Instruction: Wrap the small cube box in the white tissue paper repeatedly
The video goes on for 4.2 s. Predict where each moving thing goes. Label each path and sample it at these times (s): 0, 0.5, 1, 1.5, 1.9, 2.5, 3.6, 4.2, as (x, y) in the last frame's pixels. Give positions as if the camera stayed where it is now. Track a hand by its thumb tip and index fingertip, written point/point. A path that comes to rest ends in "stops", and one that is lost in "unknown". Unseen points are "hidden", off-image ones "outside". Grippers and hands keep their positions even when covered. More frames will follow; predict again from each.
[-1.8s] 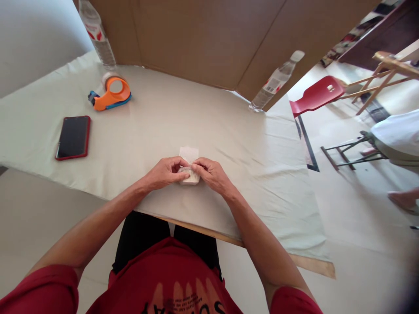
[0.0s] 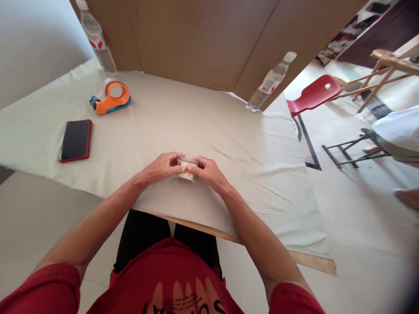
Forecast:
small cream cube box with red logo: (187, 172) (189, 170) (189, 170) (188, 168) (188, 167) (188, 167) (186, 163) (187, 163)
left hand: (188, 167)/(189, 159) (188, 168)/(187, 152) (188, 167)/(189, 155) (186, 167)/(187, 155) (185, 166)/(187, 154) (185, 165)/(186, 152) (178, 156)/(178, 147) (181, 162)/(180, 150)
right hand: (186, 166)/(187, 167) (190, 155)/(190, 159) (189, 157)/(190, 163) (188, 176)/(185, 163) (187, 175)/(187, 163) (187, 177)/(187, 152) (187, 173)/(189, 147) (186, 171)/(185, 156)

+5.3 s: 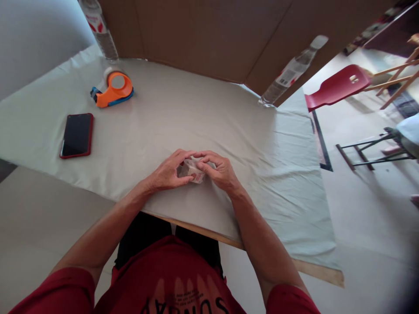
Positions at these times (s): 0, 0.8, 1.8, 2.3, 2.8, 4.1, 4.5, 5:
small cream cube box with red logo: (194, 172) (194, 168) (192, 176) (192, 176) (192, 176) (192, 176) (205, 167) (248, 167)
white tissue paper sheet: (194, 168) (194, 162) (197, 164) (200, 159) (198, 158) (196, 167) (195, 163) (195, 163)
left hand: (192, 176)/(199, 154) (190, 175)/(192, 144) (190, 168)/(193, 155) (187, 160)/(188, 149) (182, 158)/(180, 160) (186, 167)/(189, 159) (192, 186)/(193, 155) (192, 187)/(195, 159)
right hand: (197, 163)/(198, 168) (203, 156)/(201, 158) (219, 146)/(222, 145) (213, 152)/(212, 155) (212, 155)/(211, 156) (210, 179)/(208, 178) (206, 171)/(204, 156) (244, 167)/(248, 154)

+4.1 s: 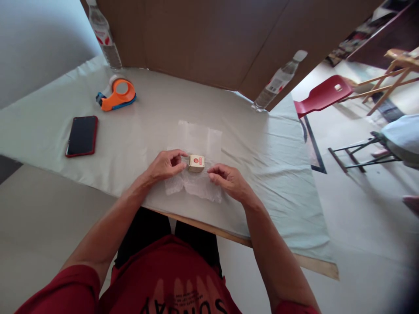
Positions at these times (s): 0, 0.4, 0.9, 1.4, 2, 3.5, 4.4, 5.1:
small cream cube box with red logo: (196, 163) (203, 164) (243, 164) (243, 165) (242, 163) (191, 158) (191, 158) (190, 168)
white tissue paper sheet: (195, 163) (193, 160) (193, 160) (193, 160) (193, 160) (193, 160) (190, 145) (195, 151)
left hand: (185, 165)/(188, 158) (191, 183)/(192, 155) (191, 184)/(193, 159) (189, 179)/(187, 153) (188, 177)/(190, 160) (176, 167)/(185, 146) (186, 158)/(183, 147) (186, 158)/(182, 159)
right hand: (208, 176)/(206, 175) (204, 169)/(202, 156) (239, 164)/(242, 152) (205, 159)/(205, 150) (234, 163)/(235, 148) (200, 169)/(198, 154) (198, 152)/(195, 153) (196, 161)/(194, 164)

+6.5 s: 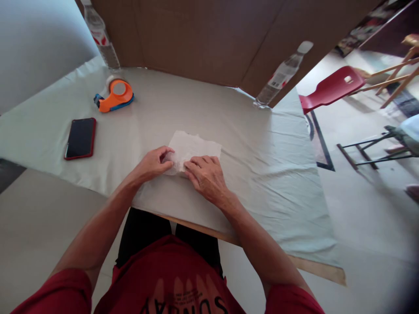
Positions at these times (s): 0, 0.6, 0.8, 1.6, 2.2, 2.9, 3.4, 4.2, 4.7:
white tissue paper sheet: (193, 153) (192, 153) (193, 153) (194, 153) (203, 154) (201, 160) (200, 157) (193, 155) (194, 157)
left hand: (174, 162)/(176, 155) (170, 161)/(164, 161) (172, 162)/(160, 164) (177, 160)/(176, 159) (186, 165)/(189, 163) (188, 169)/(191, 167) (190, 169)/(190, 169) (189, 169)/(192, 159) (190, 170)/(194, 159)
right hand: (188, 170)/(186, 167) (182, 171)/(183, 167) (182, 171)/(183, 167) (181, 171)/(182, 168) (196, 171)/(192, 171) (210, 170)/(217, 159) (206, 167)/(212, 147) (193, 177)/(193, 153) (205, 166)/(201, 149)

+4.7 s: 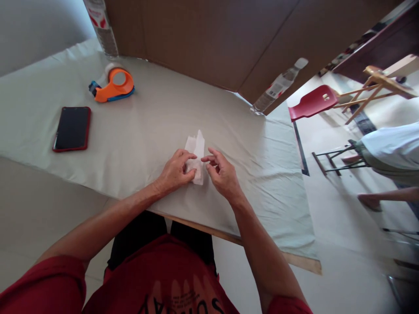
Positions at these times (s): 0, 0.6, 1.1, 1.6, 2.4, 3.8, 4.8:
white tissue paper sheet: (195, 157) (194, 156) (196, 154) (194, 160) (192, 176) (195, 164) (195, 164)
left hand: (191, 169)/(195, 159) (191, 169)/(197, 166) (191, 169)/(194, 165) (190, 168)/(188, 151) (182, 175)/(189, 167) (190, 167)/(189, 160) (192, 176)/(193, 169)
right hand: (206, 166)/(203, 149) (199, 152)/(200, 149) (195, 151)/(194, 151) (196, 158)/(195, 158) (197, 184)/(189, 175) (204, 161)/(200, 158) (198, 162)/(198, 165)

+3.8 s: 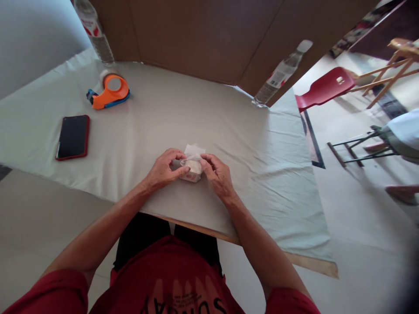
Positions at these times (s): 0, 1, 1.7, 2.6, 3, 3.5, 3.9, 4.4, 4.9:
left hand: (188, 167)/(187, 160) (190, 177)/(191, 169) (191, 177)/(191, 169) (191, 176)/(189, 168) (190, 167)/(188, 165) (191, 168)/(189, 151) (191, 168)/(190, 153) (191, 166)/(191, 164) (190, 165)/(189, 164)
right hand: (201, 161)/(198, 158) (195, 162)/(196, 165) (196, 153)/(197, 151) (192, 181)/(189, 161) (189, 176)/(191, 164) (195, 161)/(192, 157) (196, 153)/(196, 158) (195, 160)/(193, 165) (192, 179)/(189, 167)

